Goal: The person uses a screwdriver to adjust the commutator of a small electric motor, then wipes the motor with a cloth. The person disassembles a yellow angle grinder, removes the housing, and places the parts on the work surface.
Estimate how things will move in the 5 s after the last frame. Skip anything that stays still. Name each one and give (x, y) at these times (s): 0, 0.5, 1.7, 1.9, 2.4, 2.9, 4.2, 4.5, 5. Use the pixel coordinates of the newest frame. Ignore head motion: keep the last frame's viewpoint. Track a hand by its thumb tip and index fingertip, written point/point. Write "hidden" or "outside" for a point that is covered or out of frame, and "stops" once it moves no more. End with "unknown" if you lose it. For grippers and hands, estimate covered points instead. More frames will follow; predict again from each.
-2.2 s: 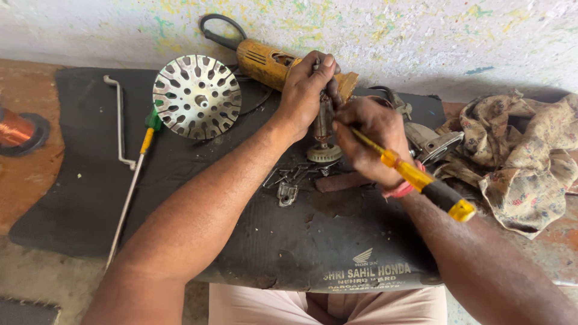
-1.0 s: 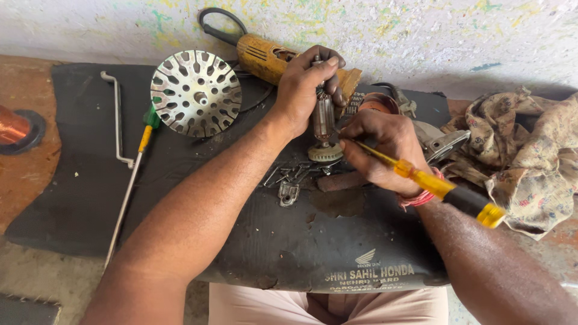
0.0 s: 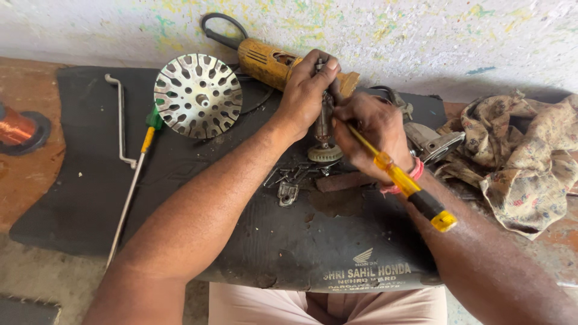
yellow screwdriver with black tape: (396, 174) (400, 169) (407, 187) (414, 163) (409, 188) (417, 178) (435, 159) (446, 137) (429, 149)
left hand: (335, 60)/(337, 71) (334, 59)/(336, 71) (332, 77)/(343, 66) (333, 76)/(346, 65) (333, 75)/(346, 64) (332, 76)/(344, 67) (329, 59)/(337, 73) (324, 59)/(345, 68) (324, 59)/(345, 68)
right hand: (338, 121)/(342, 116) (337, 119)/(343, 115) (341, 139)/(346, 134) (341, 117)/(346, 116) (342, 148)/(344, 141) (339, 144)/(342, 139) (350, 132)/(361, 122) (378, 125)/(356, 125) (350, 134)/(355, 137)

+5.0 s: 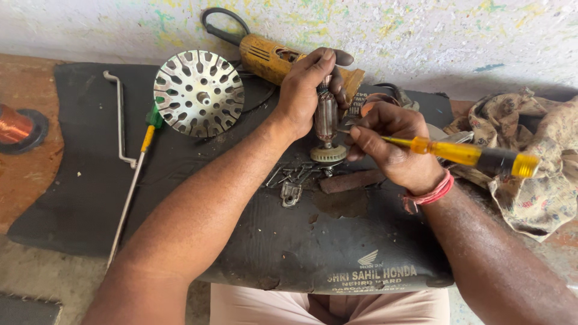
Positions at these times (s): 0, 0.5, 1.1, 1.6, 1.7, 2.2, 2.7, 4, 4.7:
yellow screwdriver with black tape: (437, 148) (426, 166) (423, 160) (422, 160) (416, 158) (464, 139) (440, 162) (409, 170) (450, 149)
left hand: (329, 53)/(350, 62) (330, 54)/(348, 64) (334, 56)/(348, 66) (335, 59)/(348, 66) (336, 56)/(348, 66) (344, 66)/(343, 66) (335, 60)/(350, 65) stops
right hand: (355, 132)/(360, 134) (349, 142)/(354, 145) (350, 122)/(357, 125) (348, 118)/(355, 120) (350, 114)/(359, 118) (373, 121)/(373, 122) (360, 133)/(367, 138) (348, 126)/(356, 126) (361, 134)/(364, 135)

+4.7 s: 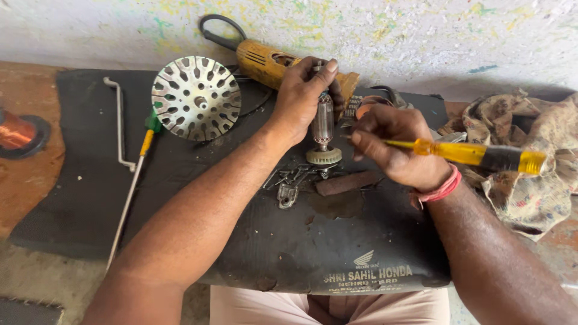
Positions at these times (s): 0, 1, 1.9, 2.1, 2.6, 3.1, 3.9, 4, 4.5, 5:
yellow screwdriver with black tape: (443, 151) (400, 172) (412, 172) (412, 163) (422, 156) (429, 167) (402, 183) (396, 178) (416, 174) (425, 165)
right hand: (356, 137)/(359, 138) (341, 130)/(353, 126) (345, 138)/(350, 138) (345, 122)/(351, 122) (348, 154)/(350, 155) (353, 140)/(356, 142) (338, 145)/(344, 142) (338, 129)/(347, 128) (347, 151)/(349, 149) (349, 135)/(352, 139)

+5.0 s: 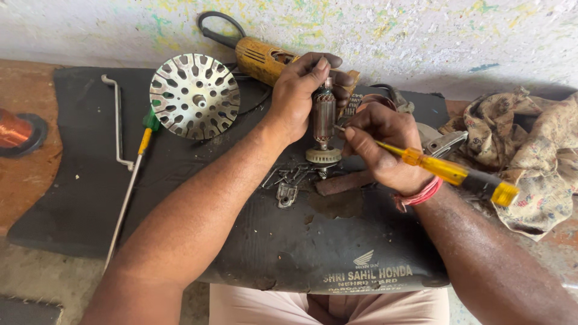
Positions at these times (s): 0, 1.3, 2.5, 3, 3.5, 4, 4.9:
yellow screwdriver with black tape: (426, 162) (411, 177) (422, 172) (398, 171) (406, 163) (395, 173) (399, 161)
left hand: (324, 61)/(337, 62) (333, 63)/(338, 64) (328, 63)/(336, 62) (330, 65)/(337, 64) (332, 63)/(338, 63) (332, 64)/(339, 63) (327, 73)/(338, 66)
right hand: (349, 132)/(352, 136) (341, 141)/(346, 142) (349, 141)/(352, 143) (340, 122)/(351, 120) (341, 115)/(349, 117) (342, 122)/(346, 121) (345, 123)/(357, 124)

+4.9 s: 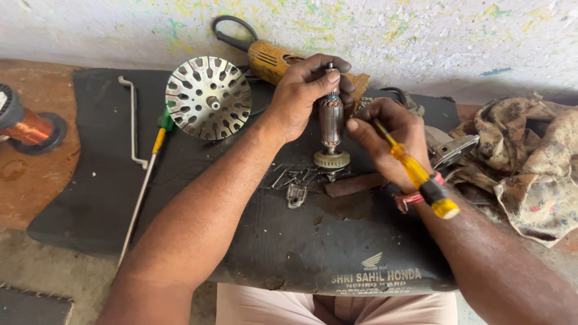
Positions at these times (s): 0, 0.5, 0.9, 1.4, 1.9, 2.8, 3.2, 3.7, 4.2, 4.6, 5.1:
motor armature with fan: (331, 119) (332, 119) (331, 120) (335, 119) (332, 120) (330, 121) (327, 122) (330, 122) (328, 103) (327, 111) (326, 119)
yellow screwdriver with black tape: (406, 162) (391, 162) (394, 167) (453, 170) (544, 97) (409, 203) stops
dirty patterned cloth: (528, 162) (528, 162) (528, 162) (528, 162) (528, 162) (528, 162) (524, 173) (524, 180) (441, 151) (434, 142) (431, 141)
right hand: (352, 124)/(364, 125) (338, 137)/(351, 127) (345, 132)/(361, 129) (392, 98)/(402, 94) (515, 82)/(536, 75) (473, 173)/(486, 169) (545, 152)/(556, 165) (551, 137)/(533, 134) (328, 131)/(330, 122) (322, 137)/(345, 121) (357, 97)/(364, 101)

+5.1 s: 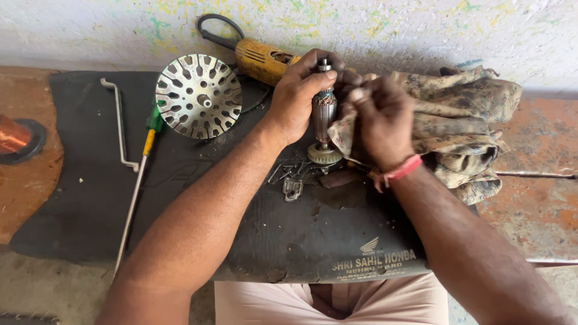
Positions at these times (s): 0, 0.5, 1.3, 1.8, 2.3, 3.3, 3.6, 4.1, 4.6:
motor armature with fan: (324, 115) (325, 111) (328, 115) (336, 90) (330, 114) (325, 114) (326, 115) (324, 115) (328, 96)
dirty patterned cloth: (438, 126) (443, 128) (457, 126) (446, 124) (453, 122) (442, 121) (448, 121) (456, 123) (443, 127)
left hand: (331, 75)/(339, 66) (332, 74)/(338, 67) (332, 78)/(342, 69) (343, 76)/(353, 70) (337, 80)/(345, 73) (334, 64)/(337, 71) (335, 62)/(337, 71) (334, 63)/(339, 70) (338, 71)/(347, 69)
right hand: (353, 92)/(359, 96) (327, 139)/(342, 130) (379, 95)/(389, 96) (322, 122)/(354, 112) (355, 96)/(371, 96) (344, 134)/(351, 138) (351, 122)/(351, 128) (386, 96)/(394, 92) (335, 119)/(342, 114)

